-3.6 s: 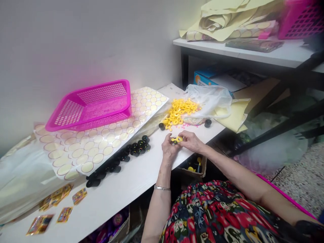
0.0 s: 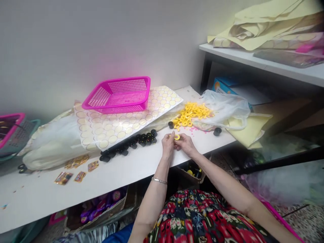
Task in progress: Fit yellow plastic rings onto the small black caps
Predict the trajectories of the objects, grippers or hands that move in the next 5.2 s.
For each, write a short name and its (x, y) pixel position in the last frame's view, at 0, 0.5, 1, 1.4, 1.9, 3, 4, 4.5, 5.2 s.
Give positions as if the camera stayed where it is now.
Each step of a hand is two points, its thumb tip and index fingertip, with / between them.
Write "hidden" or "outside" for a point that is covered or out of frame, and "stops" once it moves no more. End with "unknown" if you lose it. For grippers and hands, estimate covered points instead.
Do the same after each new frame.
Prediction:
small black cap: (177, 140) (179, 152) (186, 165) hidden hidden hidden hidden hidden hidden
yellow plastic ring: (177, 138) (179, 149) (186, 163) (187, 165) (194, 172) (193, 176) (193, 173) (193, 170) hidden
left hand: (175, 133)/(174, 136) (189, 155)/(185, 148) (190, 173)/(192, 165) (190, 171)/(193, 169) (200, 177)/(197, 170) (194, 180)/(199, 176) (191, 180)/(197, 171) (158, 141)/(153, 141) (159, 137)/(156, 135)
right hand: (174, 140)/(176, 138) (187, 149)/(184, 147) (184, 150)/(179, 156) (187, 166)/(179, 153) (195, 181)/(185, 143) (195, 179)/(186, 171) (191, 178)/(188, 170) (195, 172)/(195, 171) (193, 135)/(192, 136)

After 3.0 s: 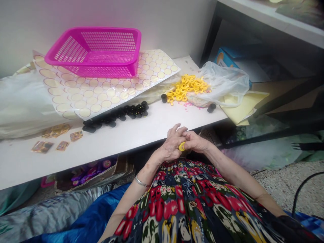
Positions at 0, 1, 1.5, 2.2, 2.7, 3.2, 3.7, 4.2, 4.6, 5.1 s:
left hand: (182, 150)/(187, 147) (179, 151)/(185, 143) (147, 114)/(143, 114) (150, 110)/(146, 108) (174, 121)/(170, 115) (173, 120)/(173, 118) (173, 120)/(173, 117) stops
right hand: (184, 148)/(176, 141) (180, 148)/(177, 142) (183, 145)/(183, 144) (185, 110)/(185, 111) (185, 109)/(184, 109) (171, 115)/(171, 118) (172, 113)/(171, 114) (175, 99)/(175, 97) (179, 105)/(181, 111) (178, 112)/(180, 112)

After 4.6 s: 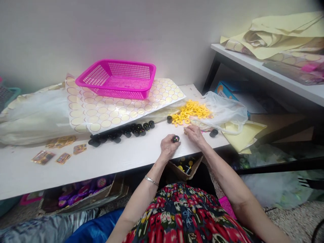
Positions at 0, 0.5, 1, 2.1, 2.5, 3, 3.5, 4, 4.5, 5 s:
small black cap: (176, 139) (176, 139) (175, 139) (176, 141) (177, 142) (176, 139) (176, 141) (185, 152) hidden hidden
yellow plastic ring: hidden hidden (178, 136) (178, 138) (177, 140) (177, 137) (178, 138) (185, 150) (187, 155) (184, 167)
left hand: (179, 142)/(177, 138) (179, 143)/(177, 137) (180, 142)/(178, 138) (176, 136)/(178, 137) (176, 135)/(177, 137) (175, 134)/(177, 137) (184, 143)/(181, 138) (188, 154)/(188, 150) (188, 158)/(189, 159) (167, 131)/(167, 125)
right hand: (184, 128)/(185, 133) (183, 134)/(184, 134) (178, 138)/(178, 136) (175, 140)/(176, 138) (175, 134)/(177, 137) (179, 131)/(178, 136) (185, 134)/(183, 135) (188, 157)/(181, 144) (185, 161)/(181, 150) (184, 172)/(181, 165)

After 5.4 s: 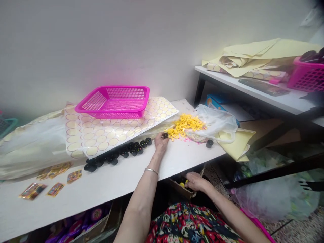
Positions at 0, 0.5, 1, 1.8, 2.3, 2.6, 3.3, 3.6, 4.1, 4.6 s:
small black cap: (149, 141) hidden hidden (172, 152) stops
left hand: (167, 138)/(166, 135) (158, 140)/(158, 136) (150, 142)/(151, 140) (177, 156)/(174, 150) (176, 155)/(175, 153) (176, 155)/(176, 153) (176, 156)/(175, 152) (176, 156)/(175, 152) (176, 156)/(175, 152) (177, 156)/(173, 148)
right hand: (185, 185)/(187, 183) (186, 186)/(185, 185) (186, 142)/(185, 143) (183, 149)/(182, 151) (176, 149)/(176, 151) (175, 151)/(174, 153) (184, 137)/(183, 137) (184, 135)/(183, 133) (184, 144)/(182, 145) (184, 147)/(182, 145)

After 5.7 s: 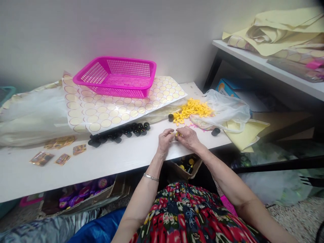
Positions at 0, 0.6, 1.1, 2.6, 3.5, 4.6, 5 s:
yellow plastic ring: (177, 134) (179, 137) (181, 137) hidden (181, 142) (186, 158) (190, 162)
left hand: (175, 135)/(175, 131) (178, 132)/(180, 135) (180, 131)/(181, 135) (183, 131)/(177, 135) (186, 150)/(184, 143) (189, 168)/(194, 160) (193, 169)/(199, 163)
right hand: (178, 136)/(177, 135) (180, 132)/(180, 134) (180, 130)/(180, 134) (178, 136)/(182, 134) (179, 145)/(184, 141) (189, 146)/(181, 153) (191, 170)/(185, 157)

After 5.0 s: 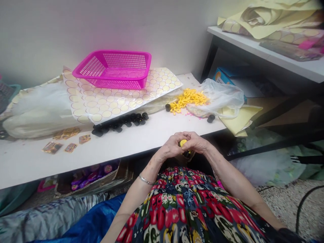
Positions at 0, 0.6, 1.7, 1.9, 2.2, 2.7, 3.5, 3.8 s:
small black cap: hidden hidden (186, 142) (184, 142) (182, 143) (182, 144) (181, 151) (182, 147)
yellow plastic ring: (183, 143) (183, 141) (189, 141) (189, 142) (187, 144) (188, 145) (184, 151) (184, 149)
left hand: (186, 150)/(192, 144) (187, 149)/(192, 143) (182, 144)/(190, 141) (184, 146)/(189, 140) (184, 147)/(183, 148) (186, 151)/(186, 142) (188, 160)/(192, 149) (179, 153)/(176, 138)
right hand: (184, 149)/(179, 139) (183, 146)/(180, 139) (189, 149)/(187, 137) (189, 147)/(185, 138) (187, 146)/(183, 141) (190, 148)/(186, 141) (182, 153)/(178, 146) (181, 149)/(179, 147)

